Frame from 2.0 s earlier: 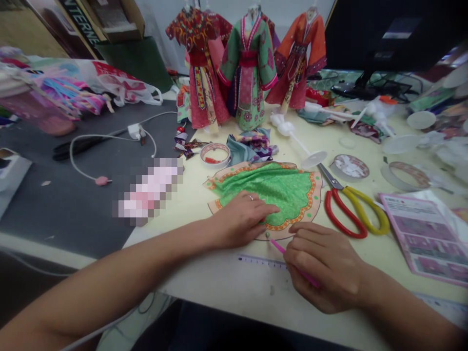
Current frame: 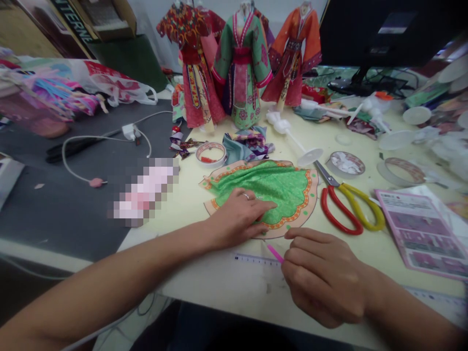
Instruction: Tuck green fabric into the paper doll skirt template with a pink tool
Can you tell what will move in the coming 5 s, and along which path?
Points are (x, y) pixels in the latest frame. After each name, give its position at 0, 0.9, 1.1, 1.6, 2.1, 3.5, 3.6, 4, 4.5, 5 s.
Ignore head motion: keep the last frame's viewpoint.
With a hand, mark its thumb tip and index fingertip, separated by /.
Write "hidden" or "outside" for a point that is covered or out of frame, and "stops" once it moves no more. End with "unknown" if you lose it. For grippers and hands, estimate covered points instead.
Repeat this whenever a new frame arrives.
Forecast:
pink pen-shaped craft tool: (281, 259) (284, 258) (286, 256) (300, 203) (299, 203) (291, 207) (290, 207) (288, 209) (287, 214) (281, 215)
left hand: (268, 228)/(276, 208) (269, 213)/(274, 201) (266, 204)/(270, 203) (279, 243)/(283, 241) (275, 225)/(273, 224) (278, 223)/(283, 216) (278, 223)/(283, 217) (278, 221)/(280, 217) (275, 220)/(277, 223) (270, 225)/(270, 232)
right hand: (294, 278)/(287, 282) (298, 279)/(287, 282) (300, 273)/(291, 278) (301, 221)/(292, 212) (298, 224)/(289, 212) (287, 219)/(284, 217) (287, 218)/(285, 219) (285, 220)/(283, 224) (283, 222)/(280, 224) (281, 224)/(279, 230)

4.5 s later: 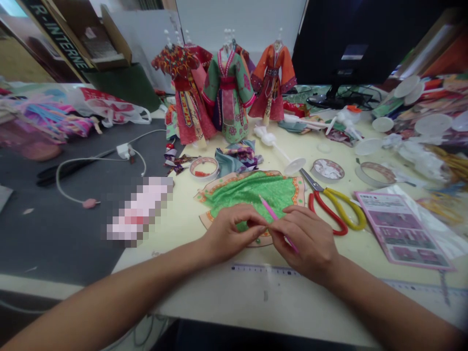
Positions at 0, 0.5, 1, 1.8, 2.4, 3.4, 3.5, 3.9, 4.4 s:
left hand: (266, 227)/(268, 230) (262, 232)/(262, 239) (260, 231)/(262, 238) (260, 229)/(261, 238) (260, 231)/(259, 239) (258, 208)/(262, 215) (257, 207)/(263, 215) (260, 215)/(259, 204) (262, 217)/(259, 202)
right hand: (273, 228)/(271, 230) (272, 230)/(270, 236) (268, 231)/(269, 237) (268, 232)/(270, 237) (269, 231)/(269, 236) (277, 222)/(272, 219) (277, 222)/(271, 218) (276, 225)/(266, 216) (272, 231)/(259, 219)

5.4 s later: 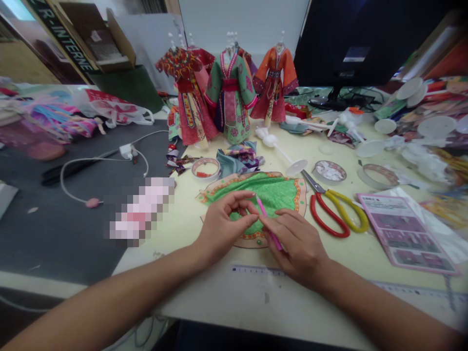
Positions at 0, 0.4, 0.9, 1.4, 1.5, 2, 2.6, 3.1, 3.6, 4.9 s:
pink pen-shaped craft tool: (268, 222) (268, 223) (278, 222) (280, 237) stops
left hand: (258, 215)/(255, 196) (254, 215)/(257, 195) (253, 206)/(248, 190) (251, 203)/(245, 189) (252, 203)/(245, 189) (253, 204)/(247, 190) stops
right hand: (271, 235)/(257, 220) (269, 236)/(256, 219) (277, 235)/(268, 221) (281, 245)/(270, 236) (280, 246)/(269, 237) (279, 245)/(268, 238) (280, 244)/(268, 236) stops

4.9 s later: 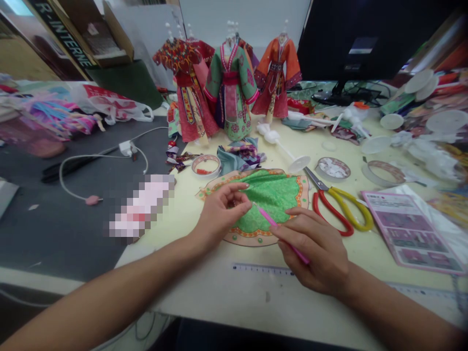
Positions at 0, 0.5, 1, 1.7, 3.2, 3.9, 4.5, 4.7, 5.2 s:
pink pen-shaped craft tool: (282, 234) (284, 229) (290, 221) (301, 246) (289, 245) (287, 244) stops
left hand: (254, 203)/(249, 188) (250, 198)/(247, 187) (248, 202)/(253, 190) (245, 201)/(253, 189) (253, 223)/(263, 214) (255, 223)/(264, 214) stops
right hand: (282, 241)/(271, 233) (284, 238)/(275, 229) (292, 228)/(286, 224) (305, 253)/(298, 252) (298, 252)/(286, 247) stops

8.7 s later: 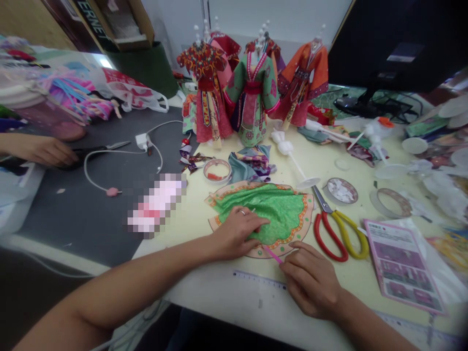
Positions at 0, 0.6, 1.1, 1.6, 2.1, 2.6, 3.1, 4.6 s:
pink pen-shaped craft tool: (282, 263) (282, 264) (281, 263) (281, 263) (282, 264) (282, 265) (284, 263) (307, 225)
left hand: (260, 240)/(270, 225) (259, 241)/(270, 225) (258, 240)/(270, 223) (256, 238)/(270, 220) (257, 240)/(270, 219) (255, 240)/(269, 217) (255, 239)/(270, 216) (260, 230)/(271, 224)
right hand: (291, 275)/(281, 272) (293, 275)/(282, 272) (292, 274)/(280, 271) (292, 275)/(281, 271) (292, 274)/(281, 271) (291, 275)/(280, 271) (292, 272)/(283, 270) (326, 238)/(316, 222)

